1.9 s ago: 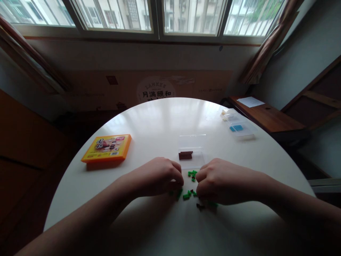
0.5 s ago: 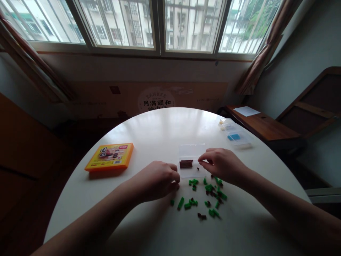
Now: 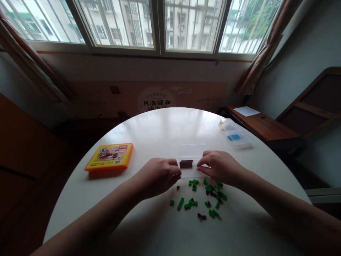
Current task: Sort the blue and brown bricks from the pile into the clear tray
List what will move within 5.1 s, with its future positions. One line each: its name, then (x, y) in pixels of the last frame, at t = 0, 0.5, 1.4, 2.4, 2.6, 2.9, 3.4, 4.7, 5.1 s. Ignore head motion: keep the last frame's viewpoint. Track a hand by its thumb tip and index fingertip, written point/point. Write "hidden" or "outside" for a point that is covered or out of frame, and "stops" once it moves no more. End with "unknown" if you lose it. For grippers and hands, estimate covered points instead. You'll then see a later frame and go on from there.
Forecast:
small brown brick: (198, 169) (196, 164) (195, 162) (196, 164) (195, 164) (194, 166) (196, 166) (193, 164) (193, 164)
right hand: (199, 168)/(197, 170) (198, 163)/(196, 164) (198, 161)/(195, 162) (199, 164)/(196, 166) (199, 164)/(195, 166) (199, 163)/(196, 164) (198, 166)/(196, 168) (195, 162)/(195, 163) (195, 161)/(195, 163)

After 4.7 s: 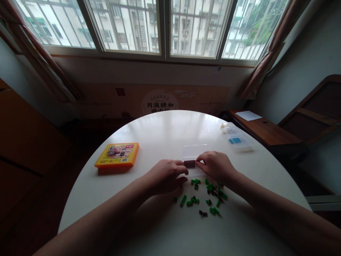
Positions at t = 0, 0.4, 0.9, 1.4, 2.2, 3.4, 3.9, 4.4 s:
left hand: (185, 179)/(186, 177) (185, 179)/(187, 177) (184, 179)/(186, 177) (179, 184)/(183, 187) (178, 183)/(179, 190) stops
right hand: (197, 162)/(197, 163) (198, 162)/(197, 163) (208, 163)/(205, 165) (226, 188)/(220, 197) (217, 188)/(221, 194) (206, 166)/(203, 168) (203, 166)/(199, 166) (205, 168)/(200, 169)

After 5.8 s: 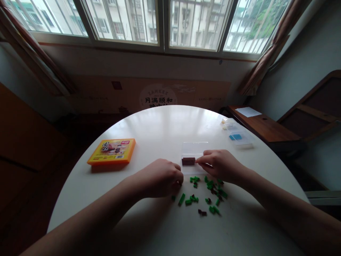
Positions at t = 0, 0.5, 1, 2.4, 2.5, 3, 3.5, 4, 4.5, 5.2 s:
small brown brick: hidden hidden hidden (195, 172) (194, 172) (202, 162) (202, 161) (200, 164) stops
left hand: (177, 184)/(176, 190) (177, 185)/(176, 189) (177, 185)/(176, 189) (196, 177)/(193, 176) (197, 177)/(194, 176) (186, 168)/(188, 169) (183, 170)/(185, 172) (183, 173)/(184, 175) stops
right hand: (202, 164)/(196, 165) (201, 167)/(196, 169) (201, 167)/(196, 169) (202, 177)/(196, 175) (202, 176)/(197, 176) (206, 165)/(203, 166) (206, 162)/(204, 164) (202, 163)/(200, 165) (205, 163)/(201, 164) (203, 164)/(199, 166)

